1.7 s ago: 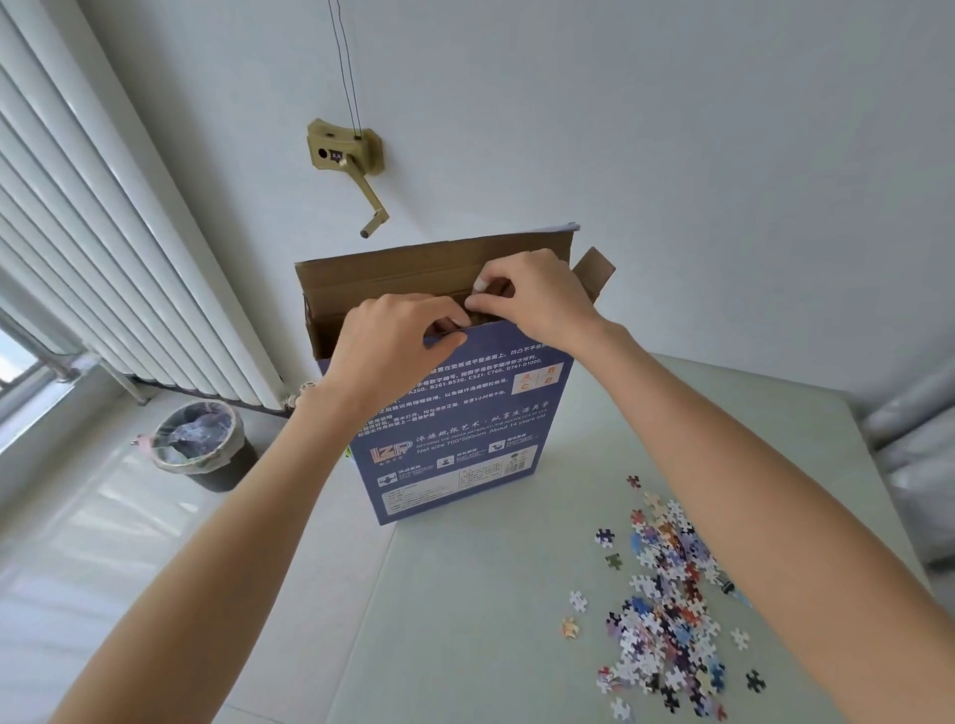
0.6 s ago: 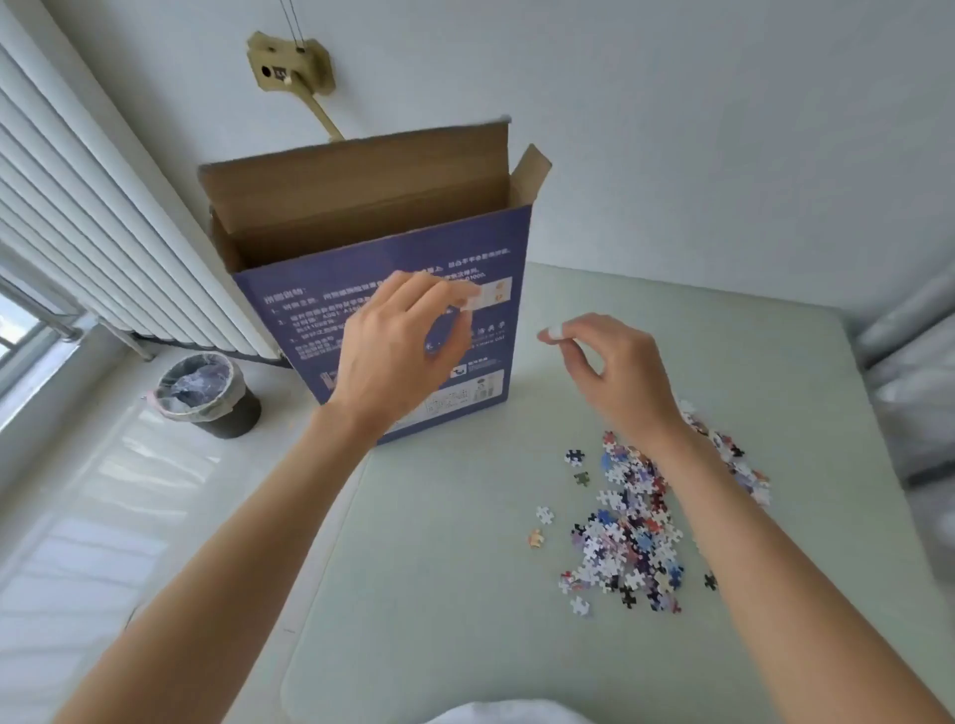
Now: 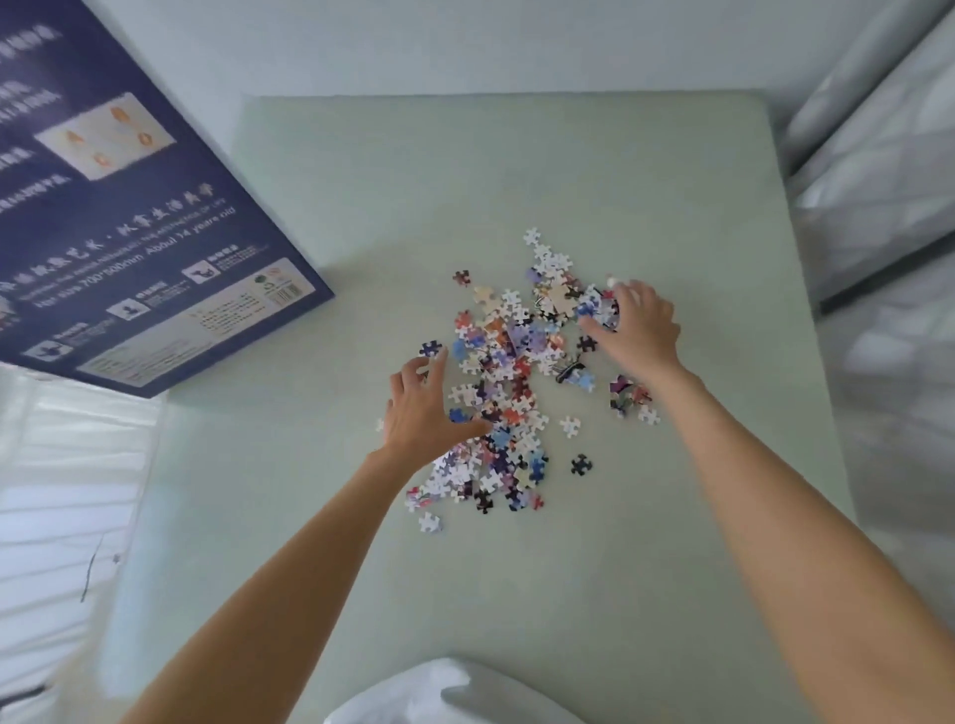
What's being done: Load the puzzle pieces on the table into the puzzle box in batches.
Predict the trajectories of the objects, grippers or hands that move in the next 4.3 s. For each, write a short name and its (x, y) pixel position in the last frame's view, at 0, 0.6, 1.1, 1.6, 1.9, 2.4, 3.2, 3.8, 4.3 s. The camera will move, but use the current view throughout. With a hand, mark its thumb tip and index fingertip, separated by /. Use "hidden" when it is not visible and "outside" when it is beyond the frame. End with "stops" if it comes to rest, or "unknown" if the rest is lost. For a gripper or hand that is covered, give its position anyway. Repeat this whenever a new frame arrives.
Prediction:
pile of puzzle pieces: (504, 381) (497, 413) (509, 413) (494, 436) stops
handful of puzzle pieces: hidden hidden hidden (460, 424) (452, 422) (407, 417) outside outside hidden
handful of puzzle pieces: hidden hidden hidden (518, 420) (524, 418) (545, 399) outside outside hidden
left hand: (491, 422)/(443, 343) (487, 438)/(472, 377) (513, 446)/(490, 387) (474, 432)/(472, 411) (466, 429)/(462, 410) (423, 422)/(425, 408) outside outside outside
right hand: (581, 316)/(610, 283) (510, 407)/(516, 369) (520, 428)/(529, 375) (506, 431)/(508, 393) (518, 422)/(518, 392) (522, 410)/(532, 384) outside outside outside

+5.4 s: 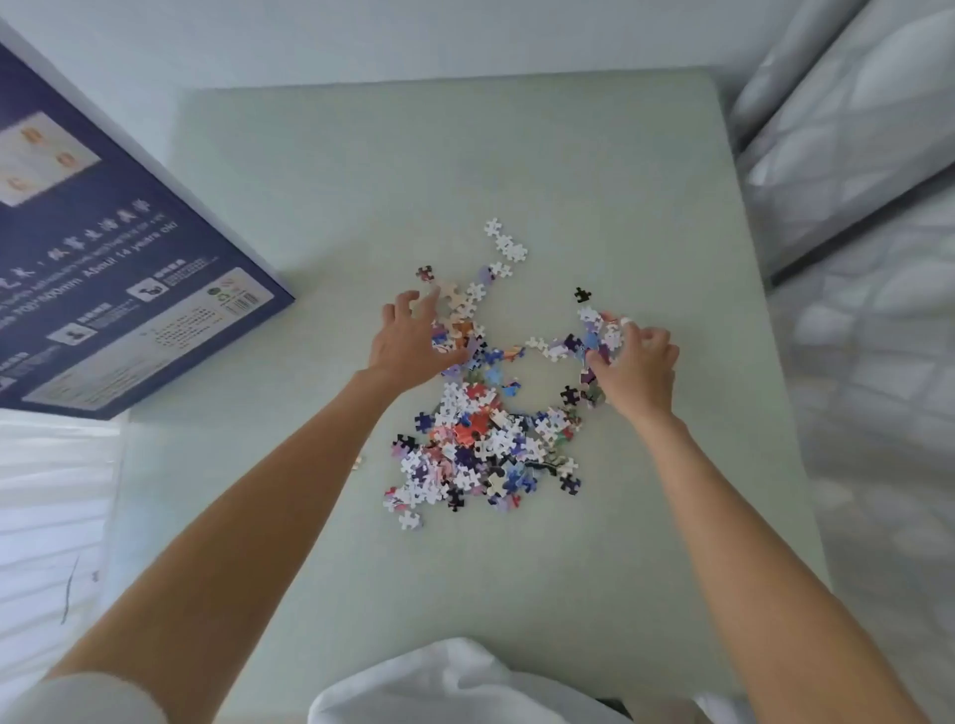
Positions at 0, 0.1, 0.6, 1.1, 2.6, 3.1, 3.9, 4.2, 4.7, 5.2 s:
pile of puzzle pieces: (480, 425) (482, 424) (494, 433) (481, 451) (467, 444) stops
handful of puzzle pieces: hidden hidden hidden hidden (381, 428) outside outside hidden hidden hidden
handful of puzzle pieces: hidden hidden hidden hidden (496, 405) (111, 218) outside outside hidden hidden
left hand: (470, 352)/(437, 287) (480, 363)/(449, 302) (488, 448)/(454, 348) (467, 434)/(444, 379) (393, 431)/(388, 415) outside outside outside outside outside
right hand: (593, 351)/(621, 328) (563, 347)/(585, 329) (479, 368)/(467, 313) (478, 441)/(464, 365) (475, 413)/(484, 390) (86, 234)/(70, 205) outside outside outside outside

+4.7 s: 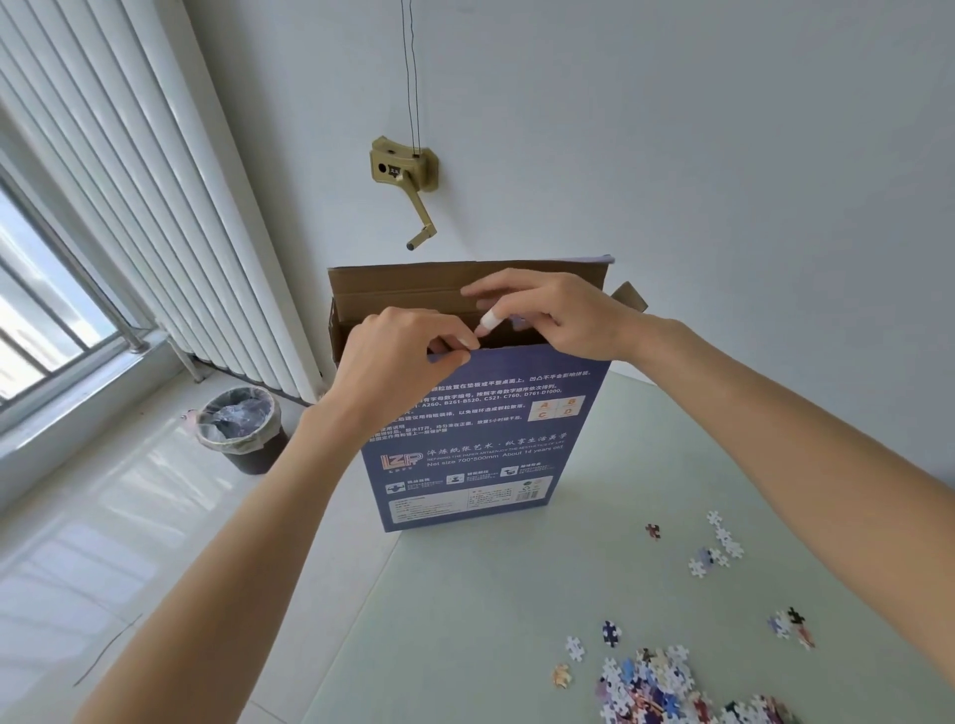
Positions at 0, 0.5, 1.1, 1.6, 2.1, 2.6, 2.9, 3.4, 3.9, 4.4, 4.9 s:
pile of puzzle pieces: (657, 691) (657, 691) (657, 691) (657, 691) outside (667, 723) outside outside outside stops
handful of puzzle pieces: hidden hidden hidden hidden hidden hidden hidden hidden (635, 685) (616, 682) (615, 590)
handful of puzzle pieces: hidden hidden hidden hidden hidden hidden hidden hidden (702, 703) (718, 713) (736, 616)
left hand: (467, 348)/(477, 343) (482, 339)/(484, 328) (632, 627)/(624, 583) (679, 557)/(663, 511) (689, 679)/(676, 619) outside/(600, 628) outside/(631, 645) outside/(640, 663) (631, 690)/(640, 654) (624, 698)/(636, 667) (622, 593)/(652, 561)
right hand: (523, 313)/(482, 328) (558, 339)/(538, 329) (801, 707)/(801, 667) (725, 548)/(745, 521) (698, 710)/(681, 656) outside/(735, 678) outside/(686, 667) (660, 720)/(660, 661) (688, 706)/(690, 674) (706, 718)/(707, 689) (718, 608)/(715, 572)

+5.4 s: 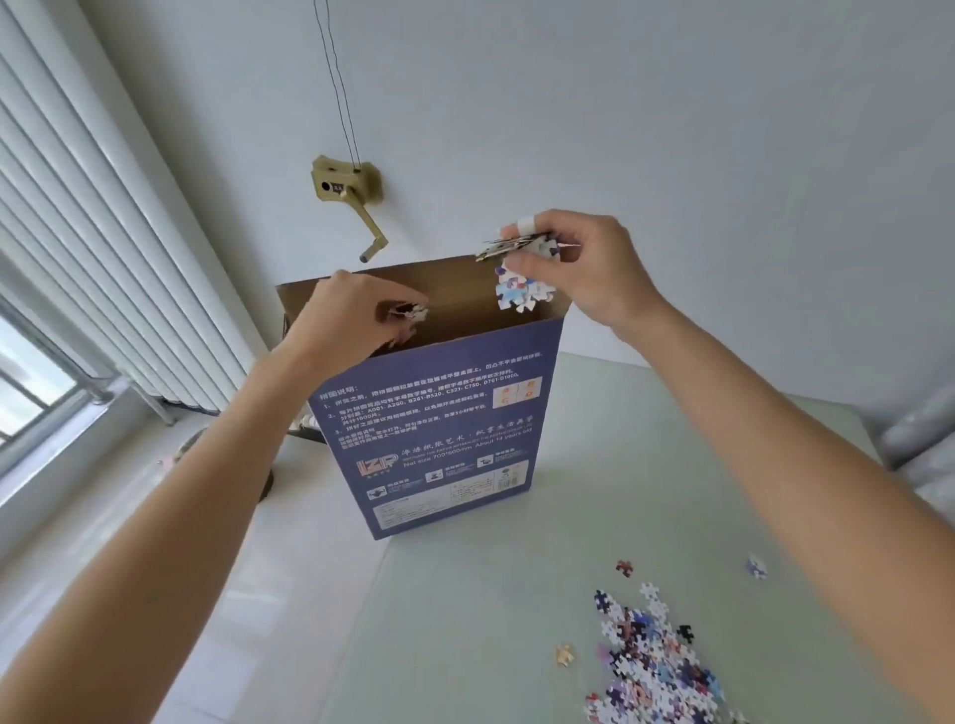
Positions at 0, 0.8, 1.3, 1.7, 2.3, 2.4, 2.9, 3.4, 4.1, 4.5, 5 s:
pile of puzzle pieces: (651, 669) (651, 669) (651, 669) (651, 669) (667, 689) (664, 682) (657, 694) stops
handful of puzzle pieces: (524, 272) (432, 333) hidden hidden hidden hidden hidden hidden hidden hidden hidden
handful of puzzle pieces: hidden hidden hidden hidden hidden hidden hidden (634, 658) (624, 635) (531, 446) (408, 328)
handful of puzzle pieces: hidden hidden hidden hidden hidden hidden hidden (664, 667) (703, 647) (642, 474) (471, 301)
left hand: (405, 320)/(426, 299) (399, 332)/(408, 312) (409, 339)/(421, 331) (554, 488)/(565, 476) (654, 695)/(615, 588) (657, 706)/(624, 592) (650, 701)/(640, 629) (643, 668)/(642, 648) (636, 640)/(633, 622) (535, 451)/(533, 423) (421, 321)/(432, 311)
right hand: (509, 263)/(506, 239) (437, 326)/(422, 324) (473, 301)/(433, 319) (635, 507)/(615, 493) outside/(741, 682) (668, 714)/(700, 647) (647, 701)/(659, 627) (656, 678)/(656, 641) (686, 652)/(687, 629) (626, 483)/(632, 458) (467, 302)/(462, 287)

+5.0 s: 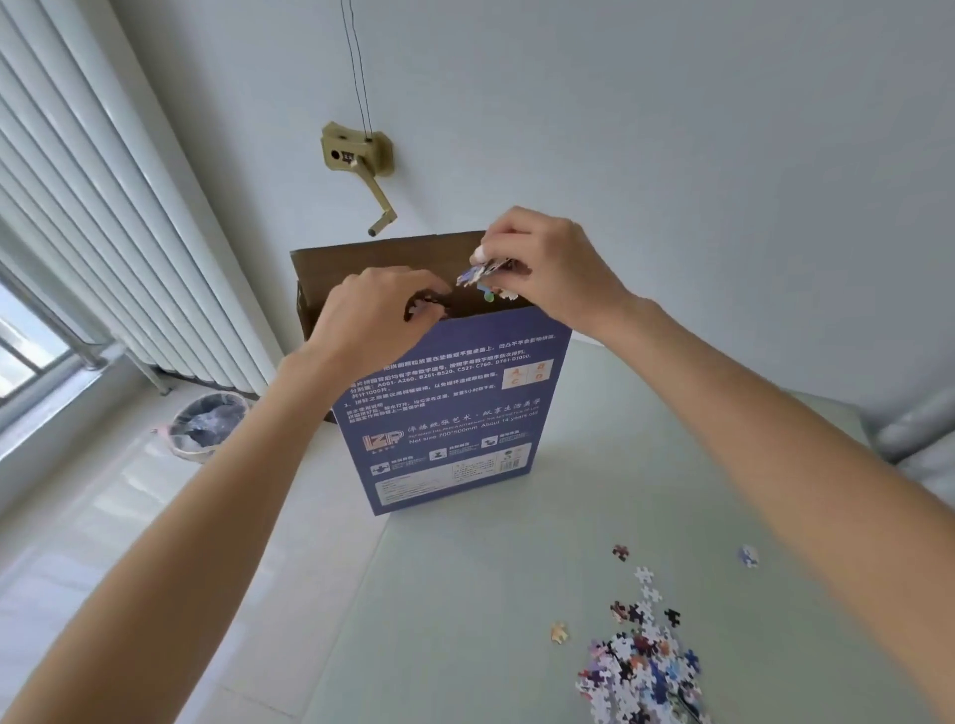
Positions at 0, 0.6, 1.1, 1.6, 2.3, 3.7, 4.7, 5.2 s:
handful of puzzle pieces: hidden hidden hidden hidden hidden hidden (589, 666) (596, 635)
handful of puzzle pieces: hidden hidden hidden hidden hidden hidden (665, 660) (696, 639)
left hand: (437, 296)/(449, 286) (424, 317)/(430, 319) (500, 428)/(504, 420) (513, 530)/(490, 488) (612, 649)/(616, 608) outside/(617, 654) (597, 674)/(601, 662) (610, 644)/(614, 628)
right hand: (486, 279)/(481, 263) (456, 298)/(450, 295) (557, 428)/(548, 420) (643, 588)/(644, 548) (730, 573)/(745, 547) outside/(646, 640) (666, 666)/(657, 637) (675, 648)/(682, 623)

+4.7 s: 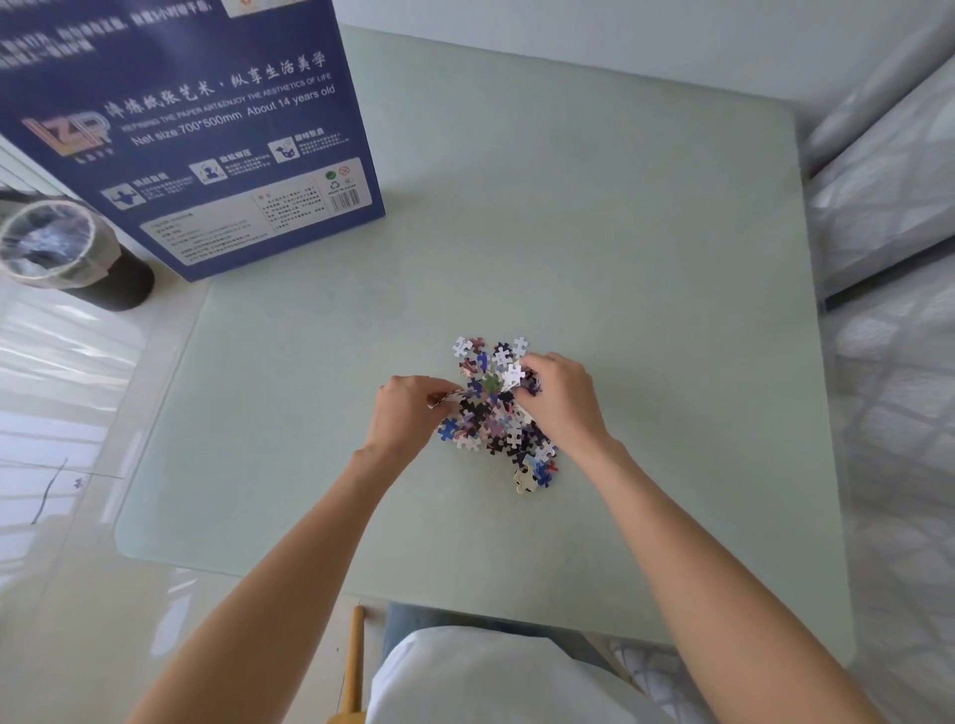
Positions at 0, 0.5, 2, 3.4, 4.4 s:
pile of puzzle pieces: (497, 415) (497, 415) (497, 415) (491, 413) (473, 423)
handful of puzzle pieces: (445, 397) (427, 356) hidden hidden hidden
handful of puzzle pieces: (522, 379) (540, 345) outside hidden hidden
left hand: (452, 402)/(458, 392) (441, 362)/(449, 347) outside (483, 429)/(467, 370) (468, 458)/(451, 396)
right hand: (521, 384)/(516, 361) (515, 356)/(528, 334) outside (504, 454)/(527, 390) (483, 448)/(479, 393)

